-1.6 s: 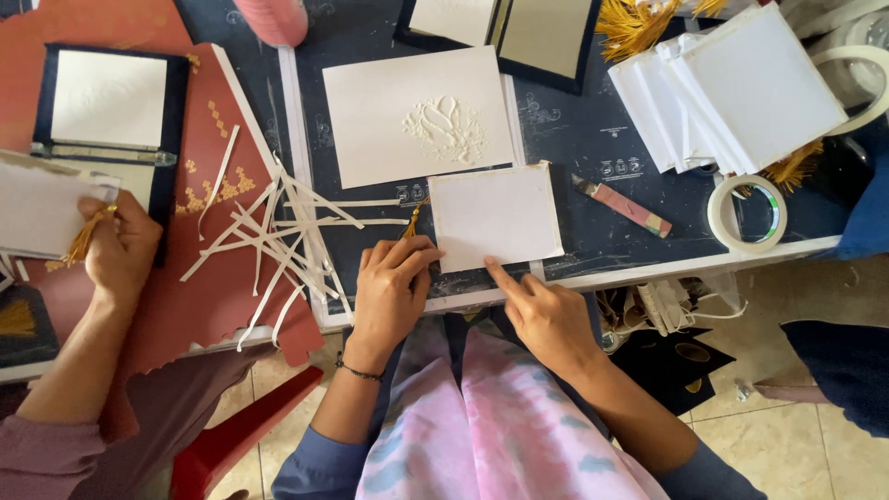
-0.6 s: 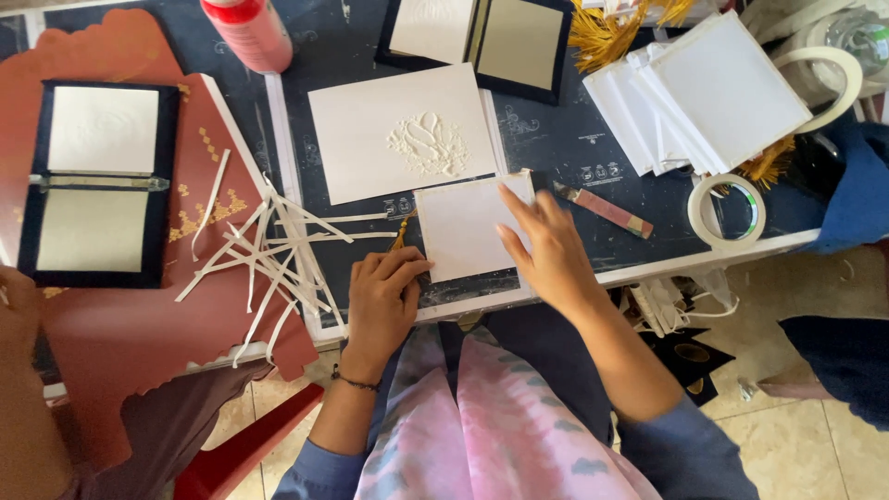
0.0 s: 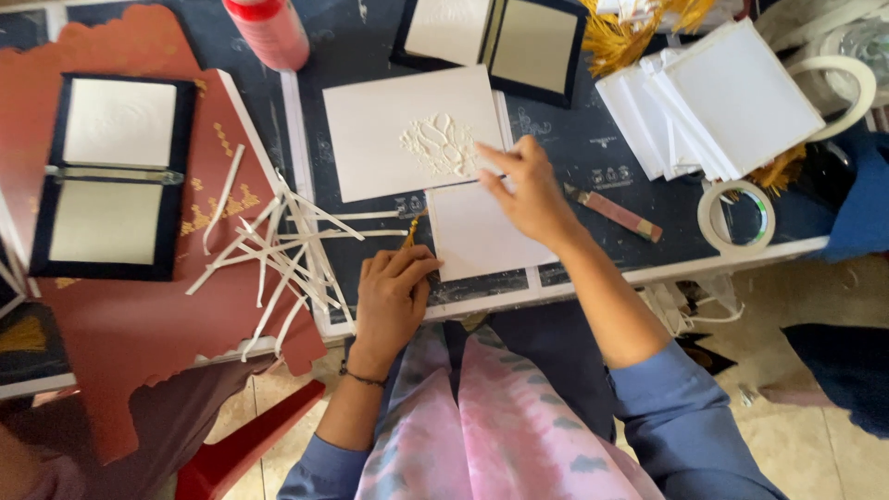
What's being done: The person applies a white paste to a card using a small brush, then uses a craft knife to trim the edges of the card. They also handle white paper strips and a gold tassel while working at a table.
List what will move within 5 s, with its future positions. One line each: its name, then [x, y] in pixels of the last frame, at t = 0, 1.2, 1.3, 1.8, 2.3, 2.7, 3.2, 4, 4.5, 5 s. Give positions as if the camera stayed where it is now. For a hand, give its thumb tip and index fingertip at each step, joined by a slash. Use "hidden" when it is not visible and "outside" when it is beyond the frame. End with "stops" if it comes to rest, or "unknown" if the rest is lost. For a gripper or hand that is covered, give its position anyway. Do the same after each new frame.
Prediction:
white card booklet with gold tassel: [489, 226] [491, 226] [492, 226] [493, 226] [492, 226] [492, 226] [500, 232] [508, 265] [471, 261] [471, 260]
left hand: [424, 269]/[440, 266] [419, 271]/[438, 269] [420, 272]/[438, 270] [420, 270]/[438, 270] [421, 273]/[439, 270] [435, 285]/[442, 264] [438, 291]/[444, 273] [431, 275]/[462, 264] [429, 276]/[420, 250] [406, 276]/[403, 256]
right hand: [480, 176]/[470, 151] [490, 306]/[492, 265] [515, 299]/[519, 258] [440, 319]/[443, 271] [565, 285]/[582, 244] [542, 256]/[568, 218] [534, 256]/[552, 233] [479, 306]/[475, 309] [562, 242]/[566, 223] [612, 224]/[618, 197]

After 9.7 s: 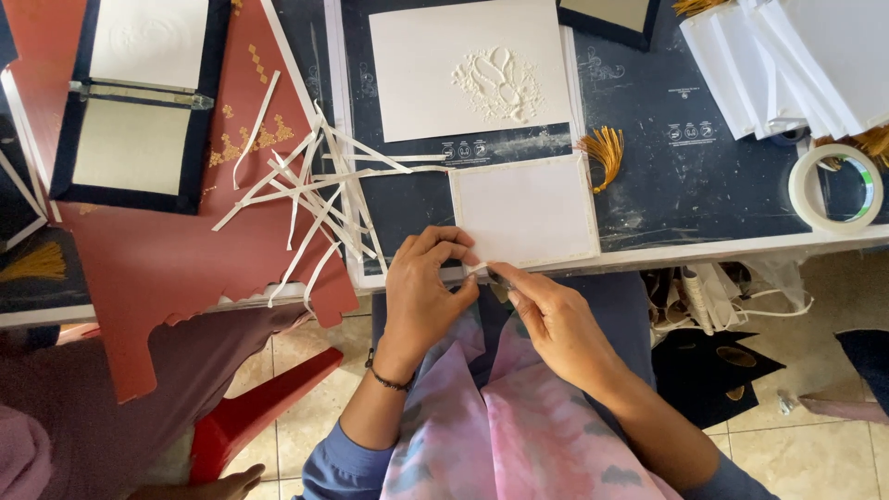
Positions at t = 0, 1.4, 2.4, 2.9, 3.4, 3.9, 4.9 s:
white card booklet with gold tassel: [525, 211] [519, 211] [515, 210] [503, 215] [510, 214] stops
pink-handled craft knife: [500, 282] [559, 275] [630, 299] [599, 225] [600, 228] [608, 227] [646, 250]
left hand: [471, 281]/[472, 269] [478, 277]/[472, 273] [544, 275]/[551, 244] [580, 255]/[568, 256] [588, 261]/[586, 266] stops
right hand: [509, 291]/[487, 261] [566, 297]/[562, 256] [619, 309]/[616, 260] [576, 235]/[587, 237] [583, 237]/[593, 243] [585, 246]/[598, 246] [647, 252]/[633, 247]

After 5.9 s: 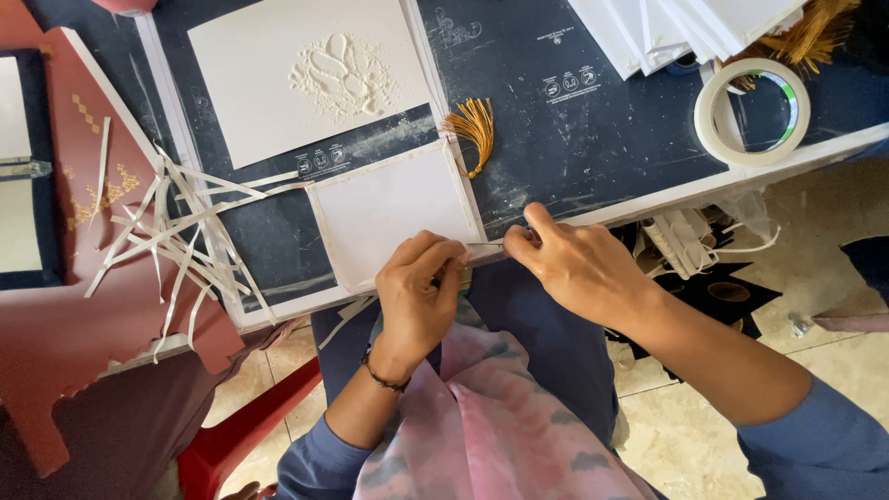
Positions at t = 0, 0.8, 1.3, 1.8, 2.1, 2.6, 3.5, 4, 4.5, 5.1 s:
pink-handled craft knife: [520, 242] [423, 263] [384, 281] [380, 284] [386, 277] [535, 148] [564, 152] stops
thin white paper strip: hidden [327, 318] [336, 314] [325, 307] [152, 332] [105, 303] [130, 298] stops
left hand: [462, 249]/[466, 255] [272, 337]/[274, 346] [298, 342]/[305, 346] [277, 323]/[280, 329] [52, 366]/[38, 370] [164, 240]/[131, 210] [298, 262]/[301, 250] [291, 270]/[301, 256] [325, 275]/[327, 273] [324, 272]/[326, 275]
right hand: [529, 243]/[526, 248] [421, 273]/[420, 265] [385, 282]/[387, 280] [383, 277]/[389, 283] [411, 271]/[397, 276] [530, 152]/[527, 134] [343, 142]/[368, 93] [410, 224]/[382, 194] [395, 326]/[349, 280] [455, 308]/[409, 263]

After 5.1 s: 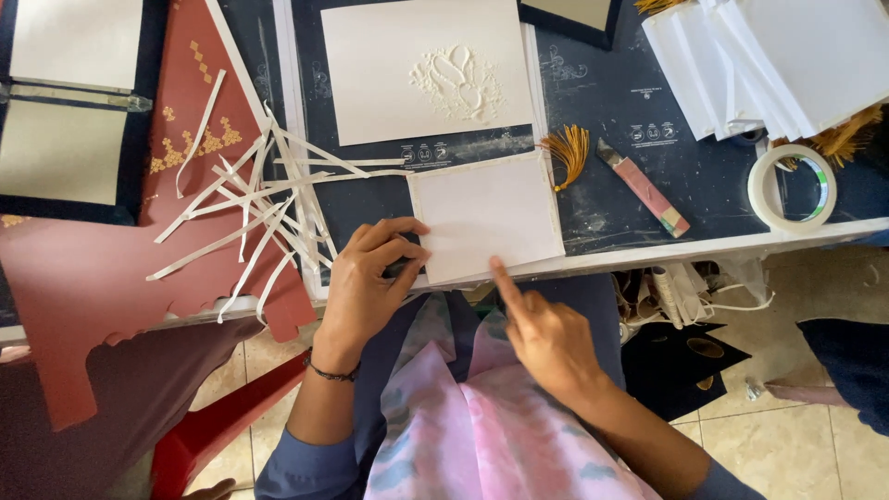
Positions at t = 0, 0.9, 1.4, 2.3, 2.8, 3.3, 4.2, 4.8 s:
right hand: [519, 314]/[493, 264] [450, 162]/[473, 118] [607, 198]/[581, 165] [510, 307]/[504, 258] [520, 180]/[502, 137] [504, 132]/[495, 96] [451, 311]/[435, 276] [451, 315]/[445, 271]

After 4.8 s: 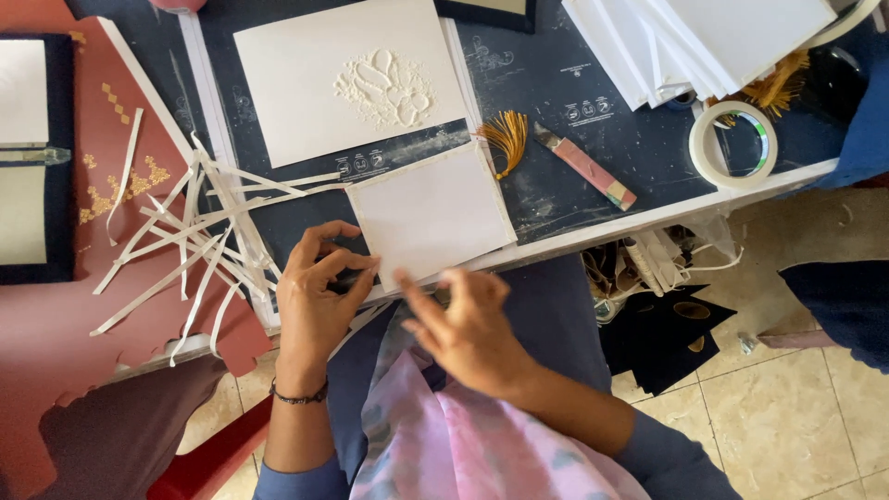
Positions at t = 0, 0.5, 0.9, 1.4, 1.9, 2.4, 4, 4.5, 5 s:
white card booklet with gold tassel: [432, 215] [431, 219] [430, 219] [439, 224] [411, 180] [478, 217] outside stops
left hand: [372, 267]/[373, 263] [382, 275]/[377, 260] [392, 288]/[374, 256] [399, 290]/[378, 260] [339, 200]/[345, 199] [406, 261]/[427, 253] [299, 160]/[259, 139] unknown
right hand: [411, 323]/[396, 280] [535, 253]/[538, 212] [498, 228]/[510, 204] [497, 232]/[500, 219] [578, 191]/[556, 203] [545, 213]/[530, 187] [547, 188]/[543, 179] [549, 174]/[557, 197] [542, 179]/[545, 198]

